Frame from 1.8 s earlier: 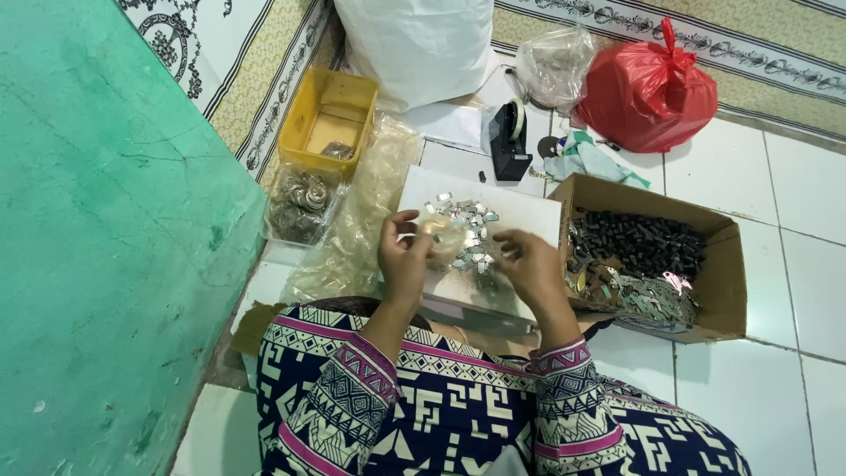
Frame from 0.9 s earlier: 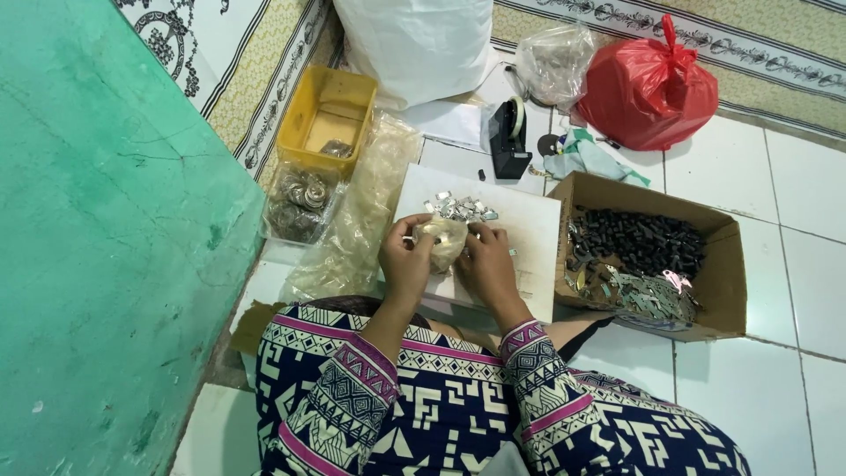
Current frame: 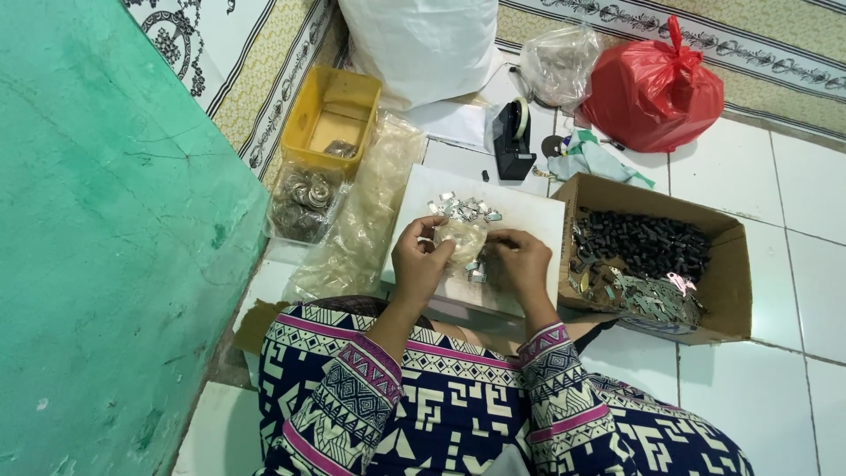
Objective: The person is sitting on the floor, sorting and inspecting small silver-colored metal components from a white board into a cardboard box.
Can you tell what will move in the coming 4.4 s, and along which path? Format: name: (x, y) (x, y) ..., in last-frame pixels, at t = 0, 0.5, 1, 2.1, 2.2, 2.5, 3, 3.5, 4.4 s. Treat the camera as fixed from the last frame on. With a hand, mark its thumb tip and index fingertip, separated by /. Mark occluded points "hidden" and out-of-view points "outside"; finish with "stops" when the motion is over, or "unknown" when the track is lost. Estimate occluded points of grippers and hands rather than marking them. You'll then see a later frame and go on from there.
left hand: (451, 246)/(447, 223) (455, 250)/(448, 220) (453, 251)/(450, 219) (431, 245)/(430, 219) (445, 247)/(446, 217) (449, 252)/(450, 222) (451, 255)/(453, 226) (459, 255)/(456, 228) (472, 254)/(459, 221)
right hand: (495, 250)/(492, 237) (476, 239)/(481, 221) (463, 229)/(462, 213) (456, 263)/(462, 234) (459, 262)/(464, 239) (465, 254)/(467, 244) (475, 250)/(483, 239) (499, 230)/(505, 213) (474, 236)/(465, 218)

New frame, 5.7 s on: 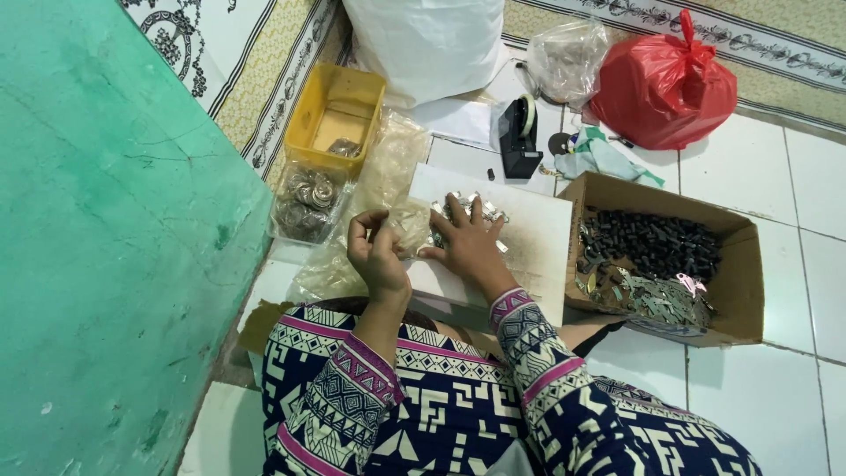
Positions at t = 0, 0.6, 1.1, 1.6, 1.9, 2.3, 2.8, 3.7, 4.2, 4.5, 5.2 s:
small clear plastic bag: (408, 229) (461, 241) (468, 242) (467, 237) (460, 243) (462, 240) (414, 230) (440, 232) (463, 232) (463, 241) (464, 246)
bunch of small silver metal pieces: (469, 216) (487, 225) (493, 251) (482, 268) (482, 268) (482, 268) (462, 241) (475, 239) (485, 260) (489, 257) (489, 263)
left hand: (396, 235)/(386, 211) (448, 248)/(447, 222) (456, 253)/(453, 221) (471, 251)/(454, 212) (470, 249)/(454, 210) (467, 249)/(453, 209) (392, 222)/(380, 203) (429, 235)/(426, 219) (450, 245)/(461, 237) (468, 255)/(464, 229) (465, 258)/(469, 227)
right hand: (413, 252)/(430, 213) (469, 248)/(471, 237) (499, 238)/(490, 221) (494, 211)/(499, 189) (463, 238)/(457, 221) (474, 230)/(465, 210) (474, 235)/(472, 217) (466, 238)/(466, 215) (486, 264)/(479, 249) (476, 258)/(484, 254) (486, 246)/(496, 241)

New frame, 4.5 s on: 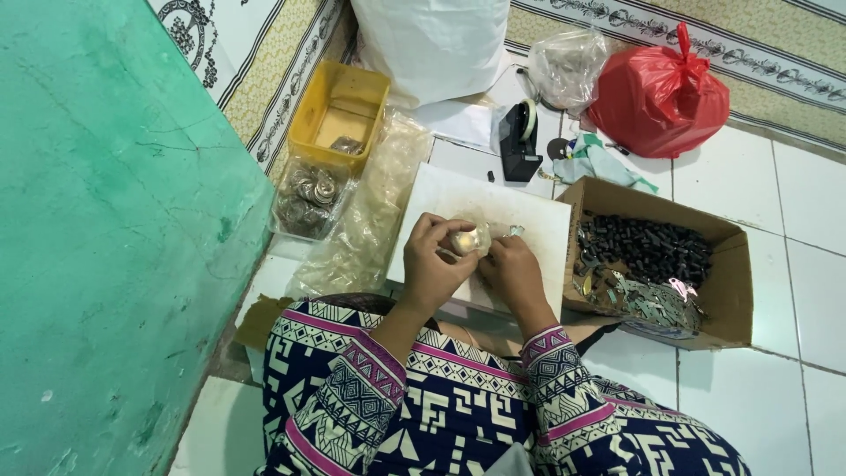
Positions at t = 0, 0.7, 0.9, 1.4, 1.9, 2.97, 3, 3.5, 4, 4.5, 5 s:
bunch of small silver metal pieces: (492, 257) (491, 263) (495, 266) (492, 274) (492, 274) (485, 263) (485, 262) (492, 265) (501, 264) (487, 271) (487, 271)
left hand: (474, 253)/(470, 227) (471, 256)/(476, 225) (476, 257)/(479, 223) (482, 255)/(478, 214) (473, 250)/(475, 207) (458, 234)/(455, 207) (456, 234)/(455, 209) (461, 243)/(455, 206) (472, 254)/(467, 238) (477, 254)/(466, 234) (472, 254)/(462, 233)
right hand: (479, 258)/(486, 254) (488, 246)/(498, 242) (506, 248)/(510, 238) (496, 238)/(501, 223) (479, 240)/(478, 229) (482, 272)/(482, 254) (483, 271)/(481, 254) (506, 261)/(499, 252) (521, 227)/(525, 214) (484, 244)/(472, 225) (487, 229)/(475, 211)

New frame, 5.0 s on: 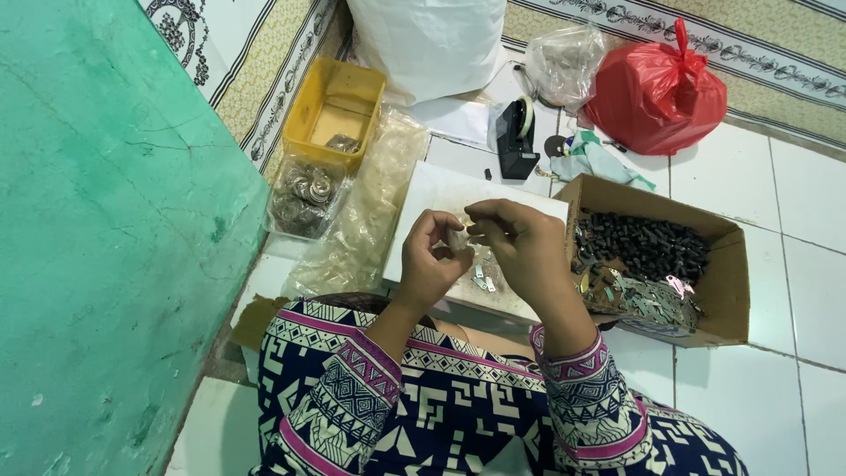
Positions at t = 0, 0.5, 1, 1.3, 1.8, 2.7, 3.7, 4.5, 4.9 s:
small clear plastic bag: (459, 238) (452, 236) (438, 228) (445, 232) (460, 237) (477, 239) (467, 238) (431, 229) (436, 231)
bunch of small silver metal pieces: (484, 279) (484, 279) (481, 266) (480, 261) (485, 269) (499, 262) (495, 273) (470, 243) (474, 233)
left hand: (469, 253)/(459, 232) (446, 241)/(433, 221) (432, 236)/(422, 219) (443, 235)/(433, 214) (457, 246)/(452, 226) (472, 254)/(467, 230) (471, 252)/(461, 225) (425, 229)/(409, 209) (428, 231)/(413, 211)
right hand: (484, 228)/(471, 210) (497, 216)/(496, 202) (437, 257)/(440, 231) (474, 260)/(471, 248) (483, 270)/(478, 256) (514, 236)/(514, 224) (492, 227)/(496, 217) (476, 255)/(480, 231) (452, 253)/(450, 247)

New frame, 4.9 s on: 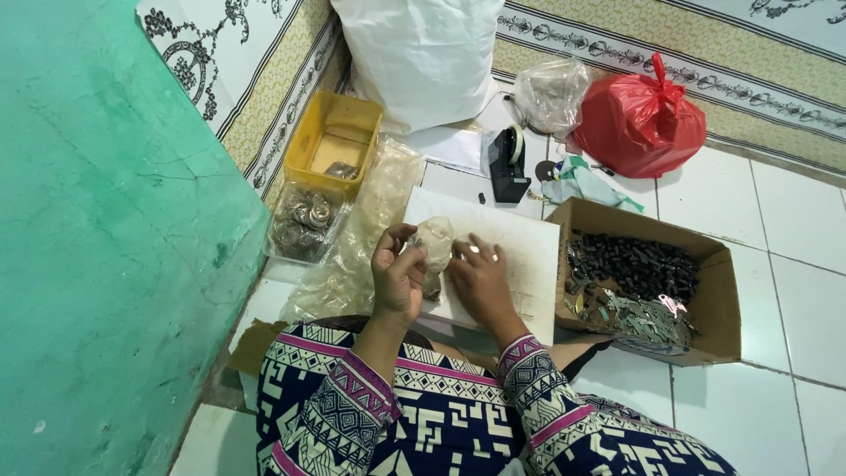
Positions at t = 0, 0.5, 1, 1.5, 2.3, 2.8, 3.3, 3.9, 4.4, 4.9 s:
small clear plastic bag: (434, 250) (452, 256) (461, 261) (461, 261) (451, 262) (449, 257) (452, 254) (456, 259) (457, 261) (465, 260)
bunch of small silver metal pieces: (471, 251) (477, 277) (487, 274) (490, 280) (490, 280) (476, 264) hidden hidden (482, 273) (489, 282)
left hand: (425, 251)/(411, 231) (449, 256)/(435, 233) (460, 265)/(450, 243) (468, 269)/(454, 241) (459, 262)/(441, 231) (450, 258)/(430, 227) (453, 258)/(435, 227) (458, 264)/(443, 232) (459, 268)/(446, 236) (469, 272)/(456, 239)
right hand: (450, 272)/(447, 265) (478, 284)/(470, 272) (487, 275)/(483, 265) (497, 239)/(502, 222) (498, 260)/(500, 235) (483, 280)/(483, 252) (469, 287)/(461, 268) (471, 285)/(470, 276) (493, 272)/(489, 263) (492, 236)/(492, 218)

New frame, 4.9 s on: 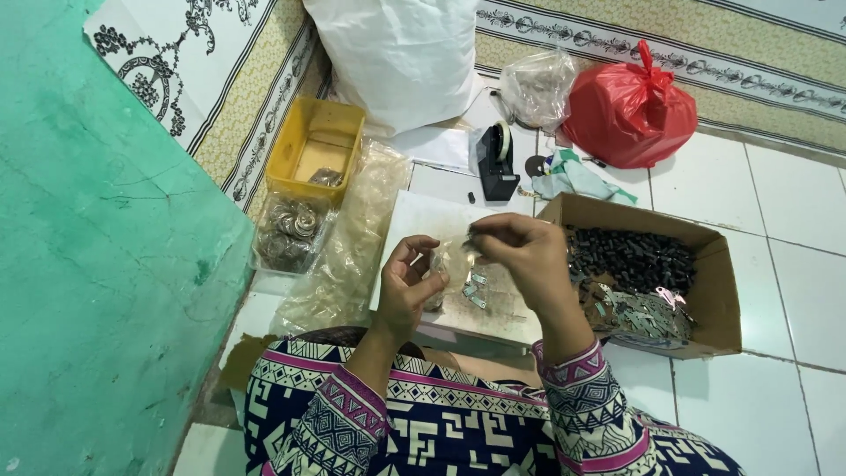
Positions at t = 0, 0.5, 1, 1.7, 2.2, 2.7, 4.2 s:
small clear plastic bag: (449, 267) (435, 272) (440, 266) (455, 275) (448, 277) (443, 264) (429, 250)
bunch of small silver metal pieces: (475, 288) (475, 288) (475, 288) (471, 288) (469, 288) (500, 250) hidden
left hand: (454, 279)/(439, 246) (447, 275)/(431, 242) (439, 270)/(420, 236) (442, 284)/(442, 255) (440, 271)/(436, 265) (439, 261)/(431, 257) (427, 249)/(416, 245)
right hand: (475, 243)/(474, 224) (455, 258)/(437, 240) (471, 250)/(457, 236) (470, 289)/(465, 286) (478, 285)/(471, 278) (500, 245)/(498, 228) (449, 290)/(441, 281)

